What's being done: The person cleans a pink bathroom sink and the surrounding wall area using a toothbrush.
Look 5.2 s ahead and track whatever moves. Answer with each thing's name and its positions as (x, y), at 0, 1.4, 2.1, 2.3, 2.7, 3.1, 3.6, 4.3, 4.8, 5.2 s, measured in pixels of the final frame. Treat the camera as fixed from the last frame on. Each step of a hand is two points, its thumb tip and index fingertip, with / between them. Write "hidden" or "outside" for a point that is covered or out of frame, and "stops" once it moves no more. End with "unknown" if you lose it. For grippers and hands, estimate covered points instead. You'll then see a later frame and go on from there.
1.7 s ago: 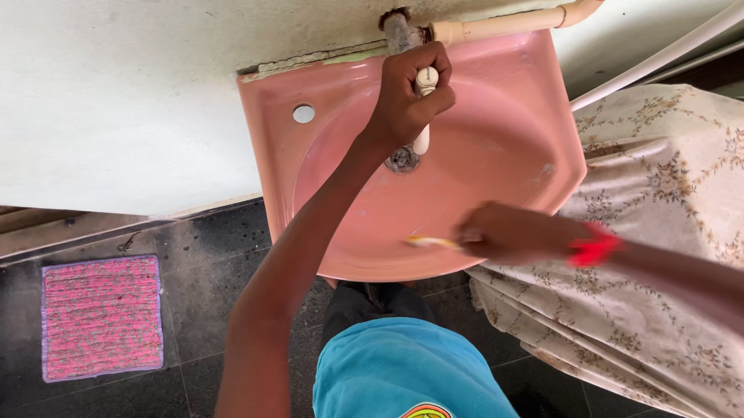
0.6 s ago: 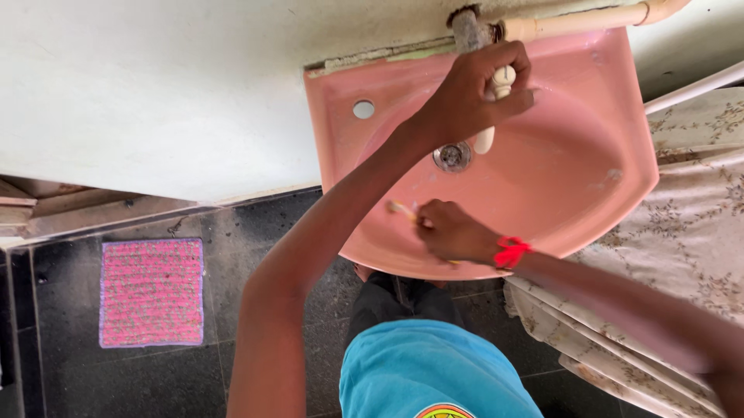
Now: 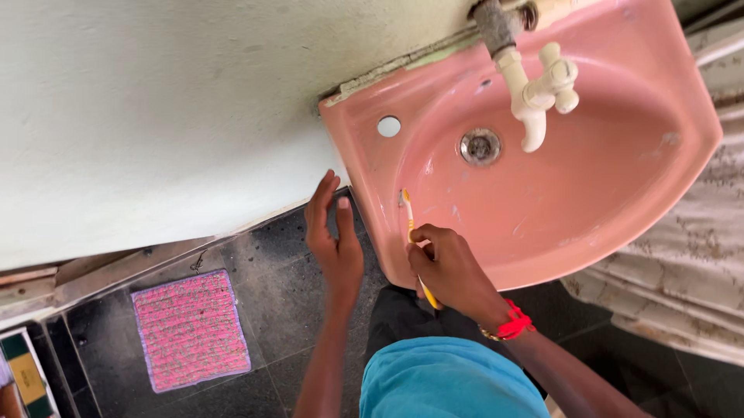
yellow and white toothbrush: (416, 246) (423, 172) (426, 271) (436, 296) (435, 303) (423, 295) (393, 237) (387, 219) (374, 169) (383, 199)
left hand: (341, 201)/(335, 178) (360, 207)/(355, 188) (351, 213)/(349, 192) (348, 213)/(348, 191) (338, 215)/(332, 187) (327, 214)/(330, 181) (324, 216)/(330, 181) (337, 204)/(327, 160) (341, 200)/(329, 154) (334, 200)/(323, 150)
right hand: (421, 258)/(417, 259) (446, 195)/(437, 184) (453, 291)/(440, 276) (453, 312)/(446, 299) (447, 328)/(444, 311) (432, 323)/(425, 299) (410, 283)/(406, 268) (397, 252)/(397, 242) (391, 220)/(392, 210) (400, 241)/(399, 235)

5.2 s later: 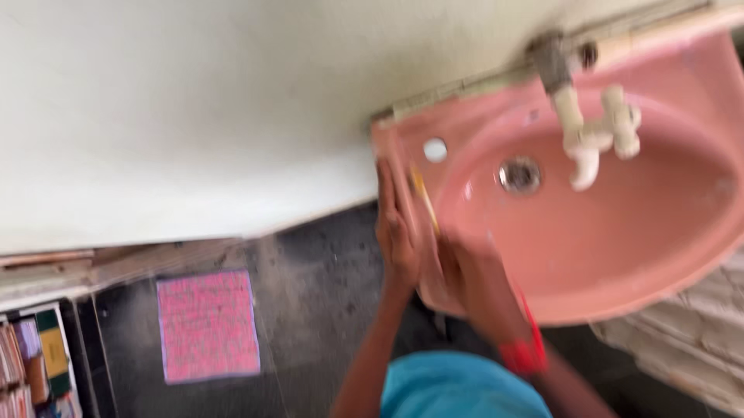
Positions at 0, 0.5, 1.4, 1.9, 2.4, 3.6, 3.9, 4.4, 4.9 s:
yellow and white toothbrush: (434, 221) (438, 245) (423, 202) (420, 196) (428, 223) (533, 326) (517, 331) (547, 338) (560, 344)
left hand: (393, 218)/(383, 168) (378, 218)/(379, 166) (381, 222)/(380, 171) (389, 222)/(379, 172) (390, 222)/(382, 173) (383, 235)/(377, 186) (384, 238)/(380, 187) (474, 329)/(433, 253) (475, 329)/(403, 286)
right hand: (447, 263)/(446, 258) (448, 260)/(450, 266) (436, 244)/(443, 246) (433, 239)/(433, 236) (439, 257)/(438, 253) (556, 365)/(550, 345) (528, 364)/(525, 344) (542, 379)/(543, 379) (548, 381)/(549, 375)

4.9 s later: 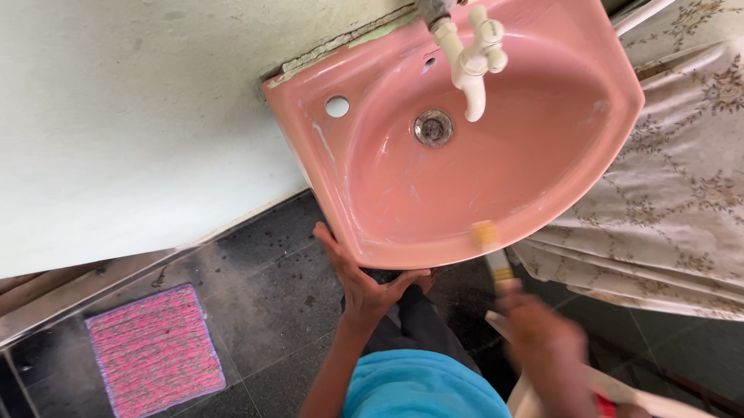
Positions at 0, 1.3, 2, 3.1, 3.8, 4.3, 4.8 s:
yellow and white toothbrush: (501, 272) (482, 261) (484, 259) (500, 264) (561, 239) (573, 249) (574, 249)
left hand: (423, 277)/(339, 248) (432, 258)/(329, 252) (451, 254)/(348, 265) (459, 256)/(363, 264) (461, 264)/(348, 265) (474, 261)/(363, 270) (485, 258)/(375, 274)
right hand: (496, 308)/(497, 303) (480, 295)/(482, 293) (494, 295)/(490, 280) (511, 300)/(508, 289) (552, 272)/(546, 267) (565, 281)/(560, 272) (567, 285)/(567, 279)

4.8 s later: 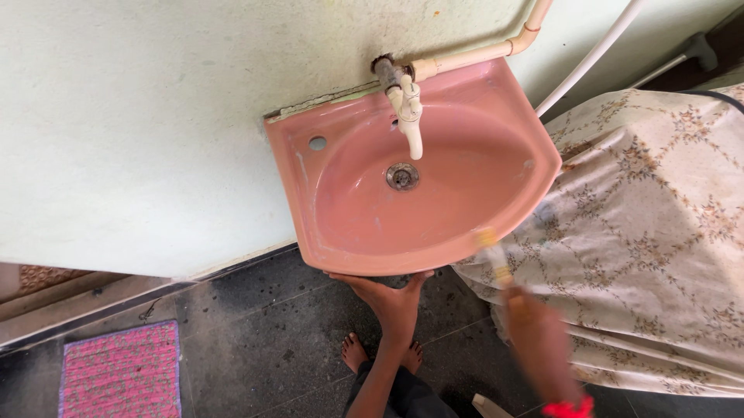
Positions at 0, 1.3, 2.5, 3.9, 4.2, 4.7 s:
yellow and white toothbrush: (501, 271) (549, 237) (574, 213) (594, 203) (587, 205) (553, 216)
left hand: (425, 270)/(333, 275) (442, 266)/(356, 275) (508, 240)/(419, 274) (507, 242)/(418, 271) (503, 240)/(418, 270) (499, 240)/(412, 271)
right hand: (495, 301)/(497, 299) (547, 267)/(544, 264) (589, 234)/(582, 231) (611, 224)/(602, 214) (600, 225)/(591, 214) (574, 237)/(566, 227)

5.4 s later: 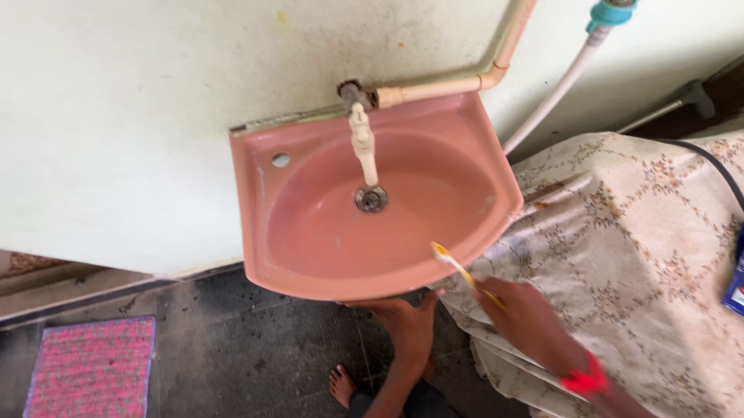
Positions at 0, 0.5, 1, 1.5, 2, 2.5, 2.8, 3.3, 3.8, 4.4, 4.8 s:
yellow and white toothbrush: (465, 275) (423, 287) (406, 300) (381, 305) (353, 282) (266, 178) (274, 224) (327, 173) (361, 169) (334, 198) (363, 184)
left hand: (439, 288)/(351, 303) (421, 289)/(349, 300) (431, 309)/(362, 292) (419, 328)/(351, 295) (394, 344)/(346, 299) (394, 336)/(357, 302) (404, 341)/(360, 306) (395, 352)/(361, 310) (348, 357)/(342, 307) (321, 315)/(319, 290) (319, 306)/(316, 291)
right hand: (482, 300)/(478, 292) (438, 310)/(438, 303) (449, 316)/(445, 304) (416, 334)/(412, 323) (365, 293)/(368, 288) (279, 189)/(279, 187) (287, 237)/(288, 236) (326, 196)/(329, 187) (350, 183)/(356, 178) (341, 207)/(338, 207) (366, 192)/(366, 189)

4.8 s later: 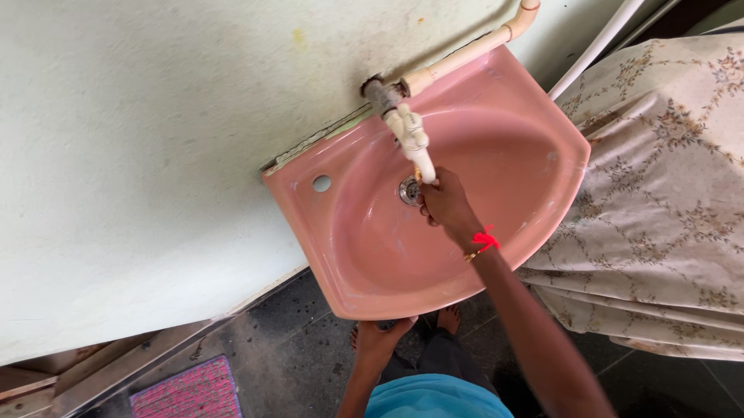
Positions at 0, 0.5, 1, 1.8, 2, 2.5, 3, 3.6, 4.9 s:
yellow and white toothbrush: (417, 176) (388, 148) (413, 140) (453, 117) (424, 129) (432, 119) (439, 118) (448, 113) (435, 128)
left hand: (412, 315)/(401, 300) (423, 314)/(403, 302) (435, 311)/(425, 305) (472, 292)/(365, 307) (471, 291)/(363, 314) (449, 149)/(415, 105) (430, 93)/(432, 114) (419, 101)/(422, 120) (420, 110)/(426, 122)
right hand: (424, 184)/(422, 181) (405, 141)/(399, 139) (436, 126)/(432, 127) (470, 113)/(466, 113) (445, 121)/(442, 120) (448, 113)/(445, 111) (464, 115)/(455, 113) (470, 109)/(462, 107) (457, 126)/(455, 123)

